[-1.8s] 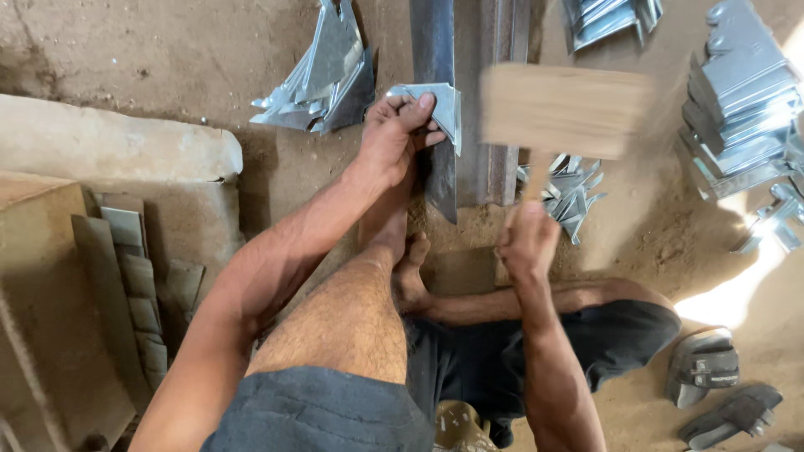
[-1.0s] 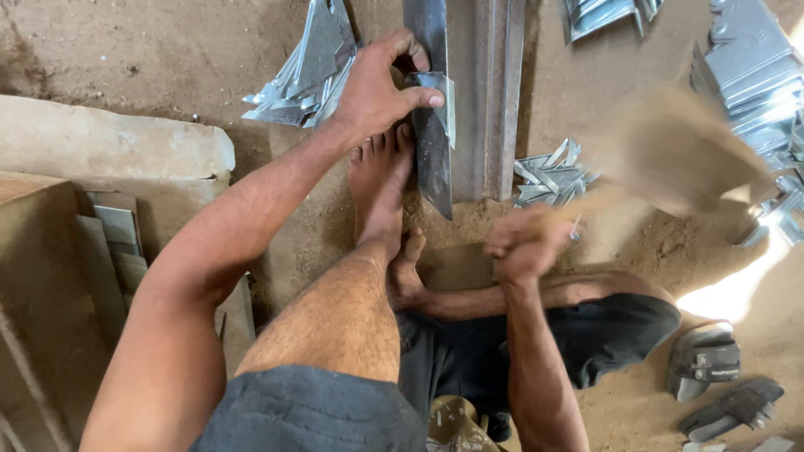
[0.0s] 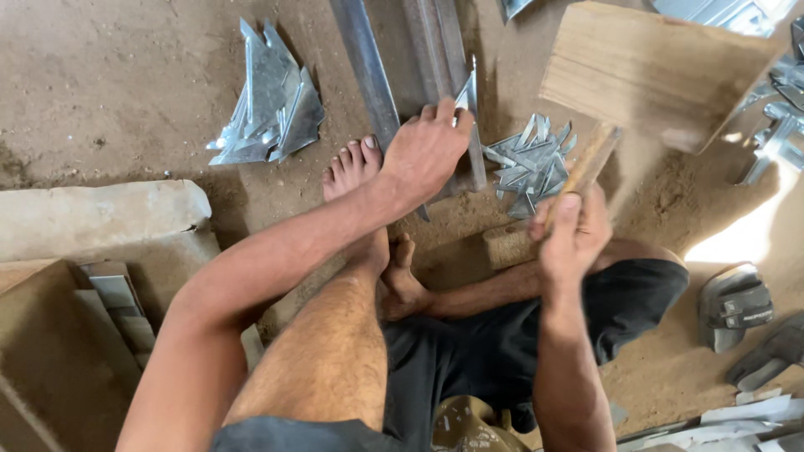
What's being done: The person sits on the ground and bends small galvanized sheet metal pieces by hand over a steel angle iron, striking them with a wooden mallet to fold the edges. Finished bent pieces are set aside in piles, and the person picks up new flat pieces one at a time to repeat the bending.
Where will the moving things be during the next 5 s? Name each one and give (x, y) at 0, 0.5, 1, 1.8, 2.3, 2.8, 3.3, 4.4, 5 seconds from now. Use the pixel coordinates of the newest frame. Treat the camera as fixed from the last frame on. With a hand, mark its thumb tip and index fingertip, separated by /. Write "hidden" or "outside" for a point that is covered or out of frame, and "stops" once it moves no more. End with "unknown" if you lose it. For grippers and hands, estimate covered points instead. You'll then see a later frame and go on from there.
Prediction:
wooden mallet: (647, 88) (550, 102) (521, 118) (483, 167) (457, 177) (513, 145) (522, 116) (533, 112) (674, 205)
triangular galvanized sheet metal piece: hidden hidden hidden hidden (271, 78) (397, 139) (400, 143) (401, 140) (403, 137)
left hand: (440, 144)/(452, 120) (429, 148)/(434, 125) (430, 150)/(436, 126) (331, 70)/(307, 49) (277, 86)/(245, 49) (394, 129)/(395, 117) (402, 143)/(396, 119) (398, 142)/(395, 124) (399, 144)/(383, 134)
right hand: (571, 189)/(562, 167) (526, 197)/(522, 182) (514, 199)/(527, 177) (479, 245)/(487, 227) (466, 245)/(475, 229) (503, 236)/(511, 230) (511, 217)/(505, 237) (504, 213)/(505, 219) (547, 239)/(516, 234)

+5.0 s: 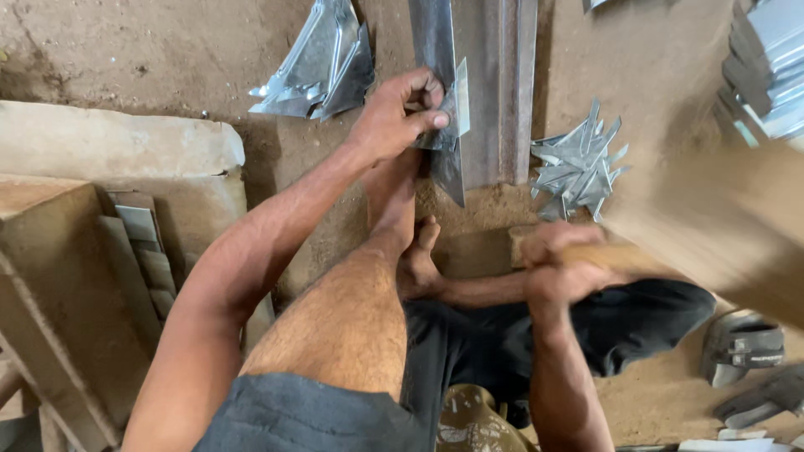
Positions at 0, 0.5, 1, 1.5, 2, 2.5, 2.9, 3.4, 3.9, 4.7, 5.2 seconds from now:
wooden mallet: (729, 232) (708, 181) (630, 115) (720, 120) (609, 115) (563, 149) (570, 142) (567, 144) (575, 123) (723, 162) (772, 220)
triangular galvanized sheet metal piece: (451, 116) (455, 102) (458, 108) (507, 79) (507, 80) (516, 75) (497, 193) (440, 76) stops
left hand: (446, 123)/(431, 109) (453, 112)/(429, 111) (465, 152)/(438, 144) (491, 48)/(495, 36) (481, 56)/(484, 46) (489, 66)/(496, 57) (479, 224)/(474, 194) (430, 74)/(426, 81) (424, 68)/(433, 77) (426, 64)/(433, 73) (426, 67)/(438, 70)
right hand: (584, 244)/(550, 234) (616, 234)/(558, 231) (560, 209)/(541, 220) (599, 225)/(602, 200) (555, 223)/(550, 212) (554, 237)/(585, 219) (500, 220)/(495, 225) (536, 218)/(556, 208) (541, 233)/(551, 233) (589, 252)/(570, 252) (614, 252)/(568, 248)

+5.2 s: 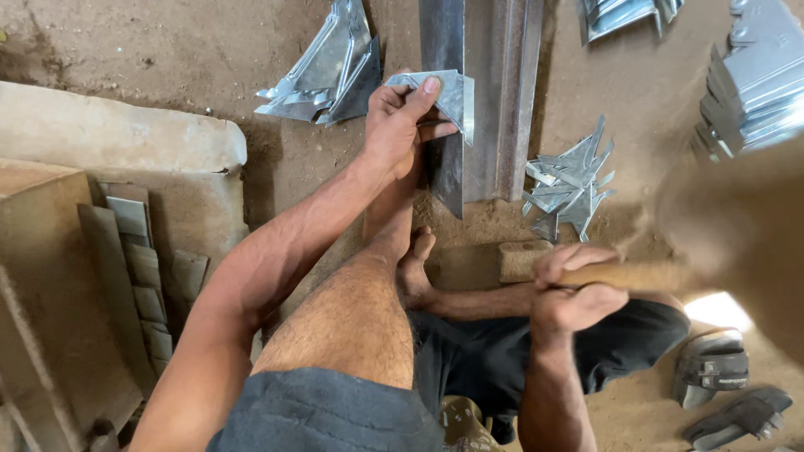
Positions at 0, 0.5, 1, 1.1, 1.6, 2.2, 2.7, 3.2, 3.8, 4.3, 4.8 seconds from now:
wooden mallet: (747, 245) (603, 131) (760, 259) (730, 346) (534, 120) (556, 113) (636, 116) (665, 172) (643, 173) (634, 161) (522, 171)
triangular galvanized sheet metal piece: (448, 95) (450, 97) (455, 94) (452, 94) (450, 91) (449, 93) (534, 109) (513, 119) (513, 119) (518, 118) hidden
left hand: (432, 83)/(444, 87) (433, 81)/(446, 86) (450, 96)/(431, 65) (452, 98)/(428, 62) (449, 99)/(425, 64) (453, 102)/(427, 63) (485, 145)/(517, 110) (475, 150)/(479, 137) (475, 151)/(482, 131) (466, 158)/(493, 139) (343, 94)/(342, 73)
right hand: (604, 269)/(560, 263) (527, 218)/(524, 230) (692, 328)/(605, 294) (681, 339)/(615, 297) (514, 218)/(501, 231) (527, 209)/(510, 226) (581, 214)/(572, 204) (574, 242)/(570, 222) (566, 237)/(564, 229) (567, 238)/(561, 233) (487, 245)/(493, 237)

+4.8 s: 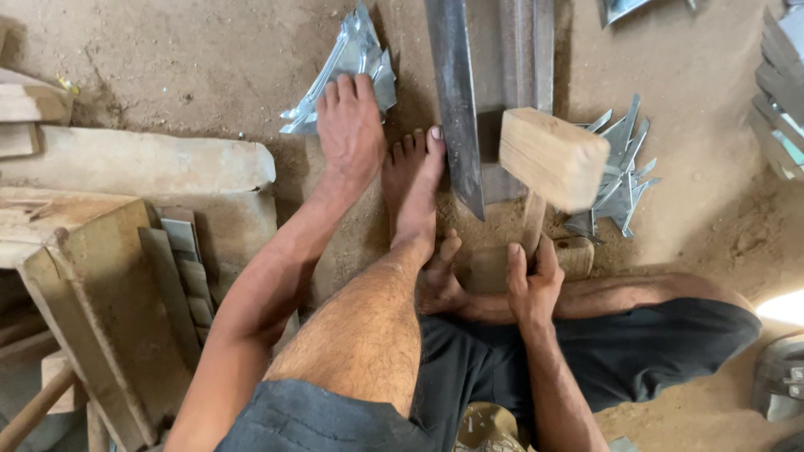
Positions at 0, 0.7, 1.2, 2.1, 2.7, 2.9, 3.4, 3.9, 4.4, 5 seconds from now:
wooden mallet: (551, 166) (630, 144) (652, 123) (783, 366) (596, 107) (782, 285) (602, 100) (772, 189) (764, 201) (684, 145)
triangular galvanized sheet metal piece: (337, 78) (467, 137) (467, 133) (466, 131) (465, 129) (467, 128) (465, 124) (469, 117) (466, 112) (475, 117)
left hand: (363, 106)/(360, 86) (464, 137)/(475, 102) (464, 131)/(470, 104) (464, 131)/(468, 107) (465, 130)/(466, 108) (462, 131)/(457, 110) (463, 131)/(451, 119) (465, 126)/(450, 125) (464, 121)/(447, 116) (485, 176)/(455, 160)
right hand: (517, 245)/(524, 237) (561, 243)/(569, 250) (583, 246)/(573, 239) (601, 284)/(592, 278) (563, 223)/(555, 242) (661, 291)/(611, 267) (557, 209)/(541, 224) (621, 276)/(579, 265) (607, 246)/(568, 239) (588, 242)/(567, 252)

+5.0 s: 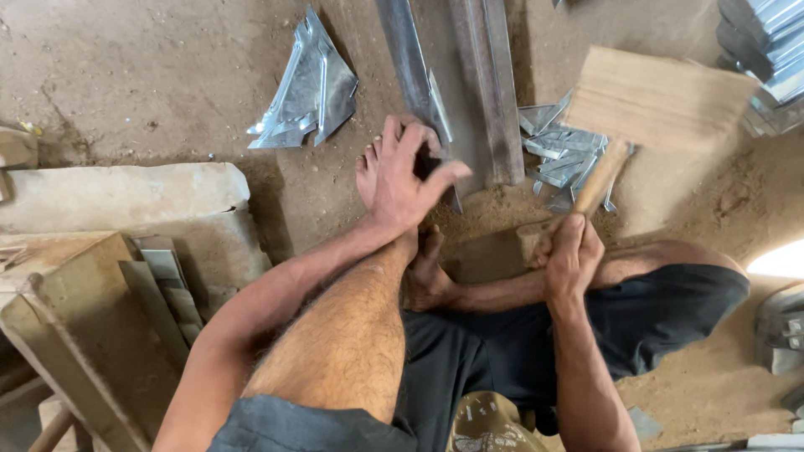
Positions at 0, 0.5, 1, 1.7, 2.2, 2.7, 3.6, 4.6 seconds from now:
wooden mallet: (653, 110) (711, 101) (618, 109) (563, 159) (569, 158) (579, 112) (772, 237) (525, 75)
triangular galvanized sheet metal piece: (438, 108) (493, 82) (492, 86) (510, 230) (427, 84) stops
left hand: (457, 166)/(424, 153) (467, 62)/(467, 53) (462, 67)/(464, 63) (471, 249)/(467, 245) (413, 84)/(397, 98) (402, 81)/(407, 84) (404, 78)/(406, 87) (407, 76)/(410, 79)
right hand: (571, 219)/(552, 231) (591, 218)/(588, 201) (560, 230)/(567, 207) (514, 243)/(512, 236) (547, 241)/(582, 208) (544, 227)/(549, 236) (620, 286)/(595, 263) (553, 181)/(528, 206)

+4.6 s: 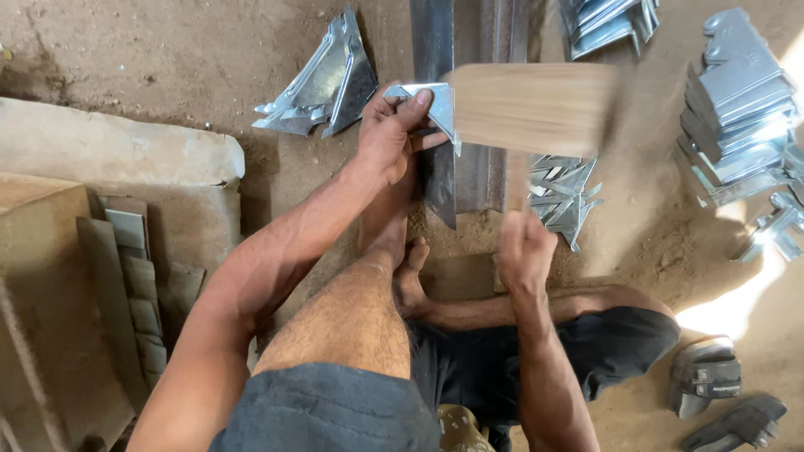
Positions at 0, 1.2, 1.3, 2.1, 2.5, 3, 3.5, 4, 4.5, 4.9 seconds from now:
wooden mallet: (531, 118) (680, 162) (700, 182) (603, 123) (628, 141) (608, 167) (628, 172) (594, 163) (504, 200) (518, 190)
triangular galvanized sheet metal piece: (437, 107) (441, 109) (440, 110) (444, 106) (516, 120) (504, 130) (502, 131) (502, 128) hidden hidden
triangular galvanized sheet metal piece: hidden hidden hidden hidden (324, 81) (324, 81) (324, 81) (324, 81) (329, 66) (337, 67)
left hand: (426, 94)/(427, 98) (442, 115)/(416, 86) (442, 113)/(415, 86) (457, 118)/(435, 71) (485, 149)/(505, 129) (465, 165)/(476, 143) (463, 167)/(477, 144) (460, 165)/(479, 143) (347, 104)/(337, 75) (345, 97)/(350, 81)
right hand: (541, 216)/(512, 235) (576, 235)/(523, 239) (584, 244)/(527, 241) (539, 218)/(516, 233) (569, 235)/(556, 235) (551, 244)/(547, 227) (550, 241)/(542, 231) (547, 246)/(544, 237) (478, 268)/(480, 268) (491, 269)/(490, 262)

